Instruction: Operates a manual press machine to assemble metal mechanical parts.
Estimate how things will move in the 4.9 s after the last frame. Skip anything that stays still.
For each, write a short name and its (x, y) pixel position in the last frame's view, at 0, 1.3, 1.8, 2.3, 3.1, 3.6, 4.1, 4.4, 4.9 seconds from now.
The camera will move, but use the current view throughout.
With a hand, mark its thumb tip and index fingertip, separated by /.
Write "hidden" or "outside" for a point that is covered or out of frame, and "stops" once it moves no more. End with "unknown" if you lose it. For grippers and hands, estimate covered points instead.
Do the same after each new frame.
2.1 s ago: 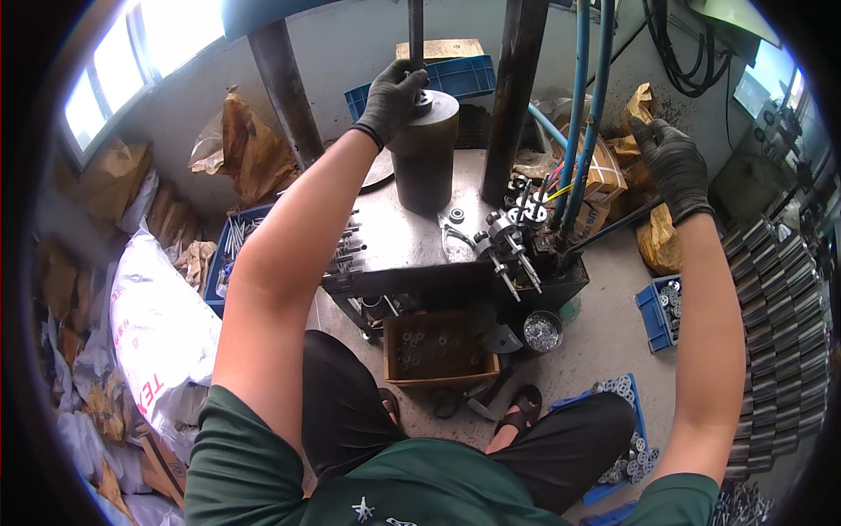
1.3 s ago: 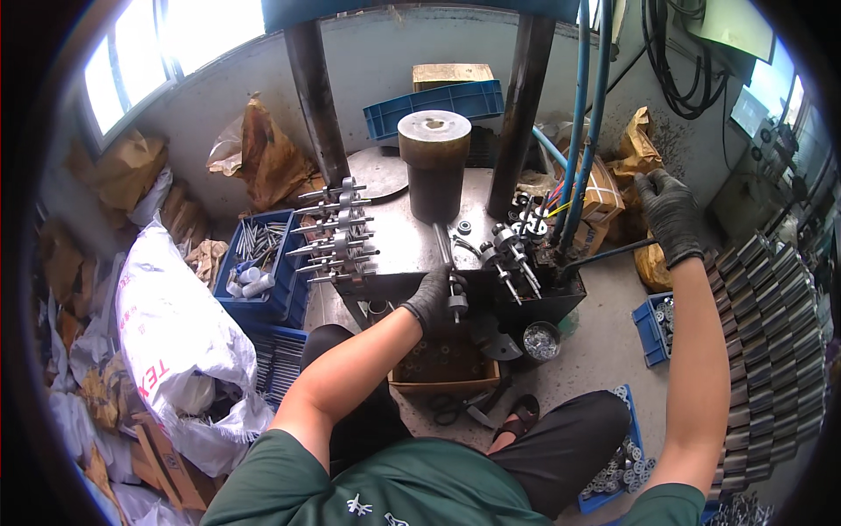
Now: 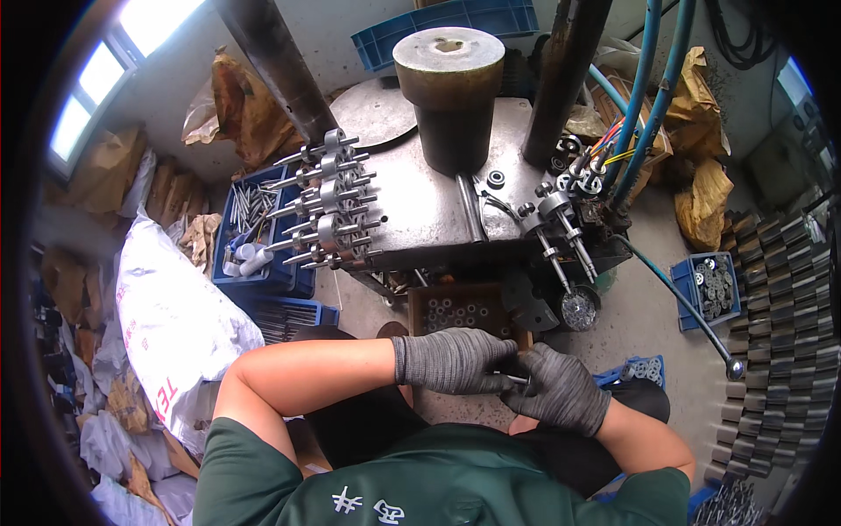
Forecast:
steel shaft with round rotor: (513, 377) (547, 330) (547, 306) (540, 275) (564, 295) (492, 284) (470, 240) (459, 243) (442, 267)
left hand: (506, 388)/(508, 362) (459, 212)/(455, 195) (450, 198)/(456, 189) unknown
right hand: (508, 393)/(517, 367) (551, 351)/(553, 340) (548, 327)/(549, 323) (544, 302)/(541, 301) (565, 329)/(564, 321) (533, 352)/(541, 299) (496, 395)/(490, 386) (475, 389)/(468, 377) (467, 379)/(457, 361)

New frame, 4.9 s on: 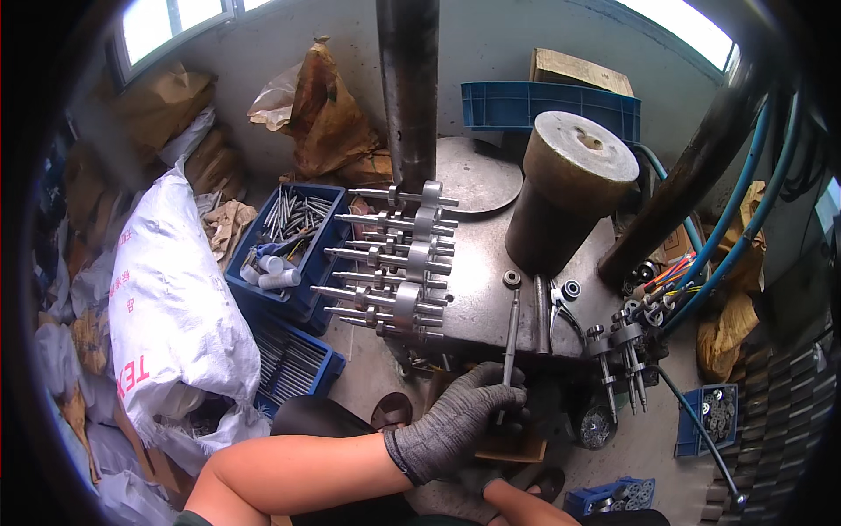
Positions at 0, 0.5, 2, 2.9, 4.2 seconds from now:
large black-handled scissors: hidden (574, 440) (550, 362) (571, 384) (574, 379)
left hand: (521, 394)/(524, 379) (514, 384)/(513, 377) (515, 373)/(506, 354) (514, 369)/(504, 352) (514, 373)/(506, 364)
right hand: (459, 467)/(454, 447) (557, 452)/(553, 433) (531, 357)/(537, 343) (541, 360)/(540, 350) (539, 363)/(540, 350)

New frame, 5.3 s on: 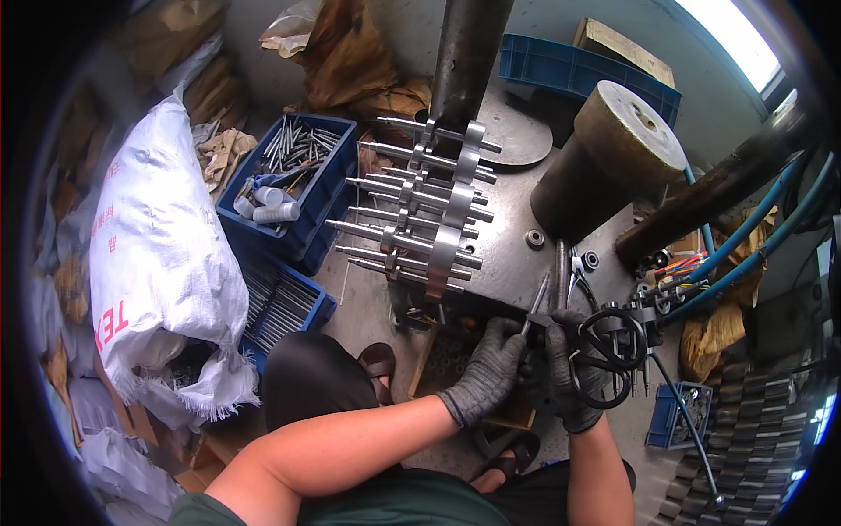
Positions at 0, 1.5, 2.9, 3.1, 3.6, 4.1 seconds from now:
large black-handled scissors: (595, 350) (608, 366) (603, 373) (604, 376) (602, 364) (586, 359)
left hand: (520, 336)/(522, 331) (523, 338)/(525, 334) (529, 345)/(520, 329) (527, 345)/(518, 330) (504, 327)/(513, 329) (499, 322)/(513, 328)
right hand: (553, 336)/(554, 326) (570, 339)/(574, 320) (558, 342)/(560, 323) (555, 345)/(560, 327) (559, 340)/(560, 323) (549, 343)/(553, 326)

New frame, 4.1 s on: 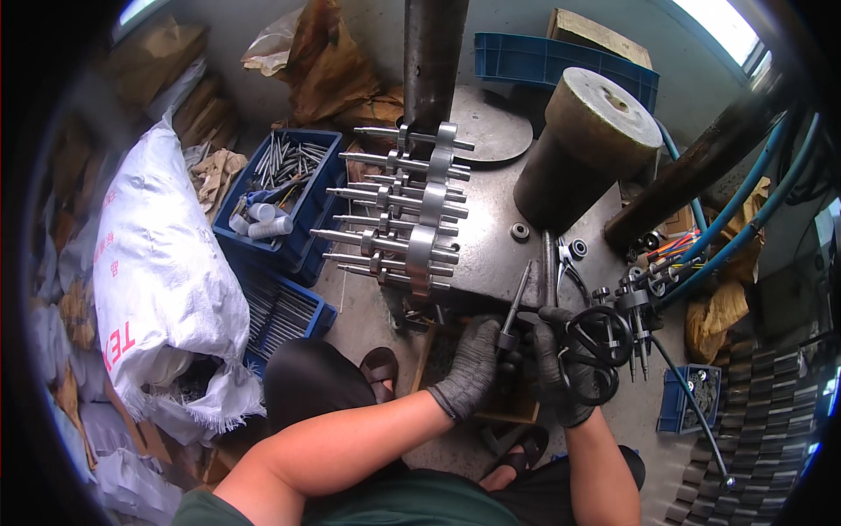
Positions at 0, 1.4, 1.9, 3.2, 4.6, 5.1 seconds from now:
steel shaft with round rotor: (509, 327) (513, 332) (515, 333) (510, 331) (516, 318) (521, 307)
large black-handled scissors: (582, 348) (588, 349) (588, 352) (594, 363) hidden hidden
left hand: (493, 317)/(508, 323) (504, 317)/(513, 330) (499, 318)/(512, 329) (492, 314)/(509, 329) (538, 337)/(533, 329) (532, 330)/(537, 319)
right hand: (543, 334)/(546, 317) (544, 333)/(546, 313) (545, 335)/(547, 319) (541, 338)/(546, 319) (514, 413)/(520, 405) (524, 256)/(519, 232)

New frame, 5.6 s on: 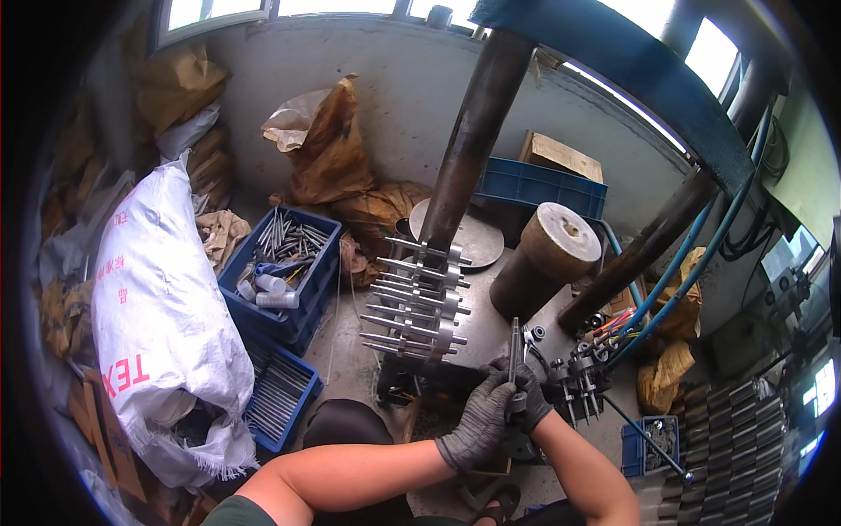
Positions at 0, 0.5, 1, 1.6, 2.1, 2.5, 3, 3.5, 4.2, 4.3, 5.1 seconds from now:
steel shaft with round rotor: (514, 372) (553, 426) (554, 435) (544, 441) (535, 440) (538, 428) (525, 343) (518, 335) (524, 387) (521, 398) (517, 403)
small ball bearing: (538, 354) (585, 399) (588, 416) (579, 419) (564, 423) hidden hidden hidden hidden (520, 402) (521, 409)
left hand: (509, 386)/(522, 379) (540, 446)/(543, 446) (538, 453)/(537, 452) (536, 455)/(536, 452) (530, 453)/(530, 452) (532, 439)/(529, 427) (486, 394)/(479, 380) (498, 388)/(488, 377) (528, 403)/(522, 383) (532, 418)/(531, 408) (529, 424)/(532, 423)
right hand: (506, 359)/(494, 364) (579, 407)/(581, 391) (587, 418)/(581, 404) (573, 415)/(557, 408) (555, 418)/(542, 410) (550, 415)/(542, 410) (544, 330)/(541, 320) (545, 313)/(539, 304) (529, 375)/(529, 370) (549, 392)/(549, 377) (667, 460)/(667, 440)

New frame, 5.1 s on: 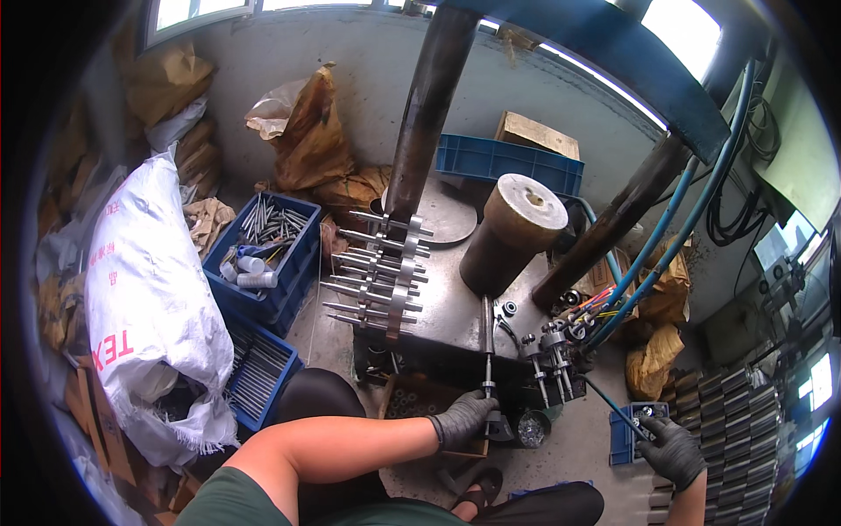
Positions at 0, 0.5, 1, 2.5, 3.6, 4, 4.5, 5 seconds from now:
steel shaft with round rotor: (488, 381) (480, 362) (523, 286) (532, 194) (535, 193) (532, 193) (532, 192) (531, 184)
long steel pressing tube: (486, 323) (486, 319) (507, 213) (541, 132) (542, 132) (540, 130) (539, 130) (532, 106)
small ball bearing: (488, 385) (479, 359) hidden hidden hidden hidden hidden hidden
blue press lever with ball knob: (618, 409) (616, 409) (617, 407) (601, 433) (614, 418) (614, 423) (609, 429) (616, 424)
left hand: (500, 403)/(503, 402) (489, 381)/(484, 371) (532, 280)/(530, 241) (540, 163)/(542, 156) (550, 156)/(546, 163) (547, 155)/(546, 163) (542, 153)/(547, 161) (537, 152)/(544, 157)
right hand: (647, 444)/(647, 423) (637, 436)/(654, 409) (635, 433)/(643, 419) (596, 489)/(599, 487) (626, 467)/(627, 451) (621, 474)/(619, 460) (615, 479)/(613, 467) (624, 477)/(624, 461)

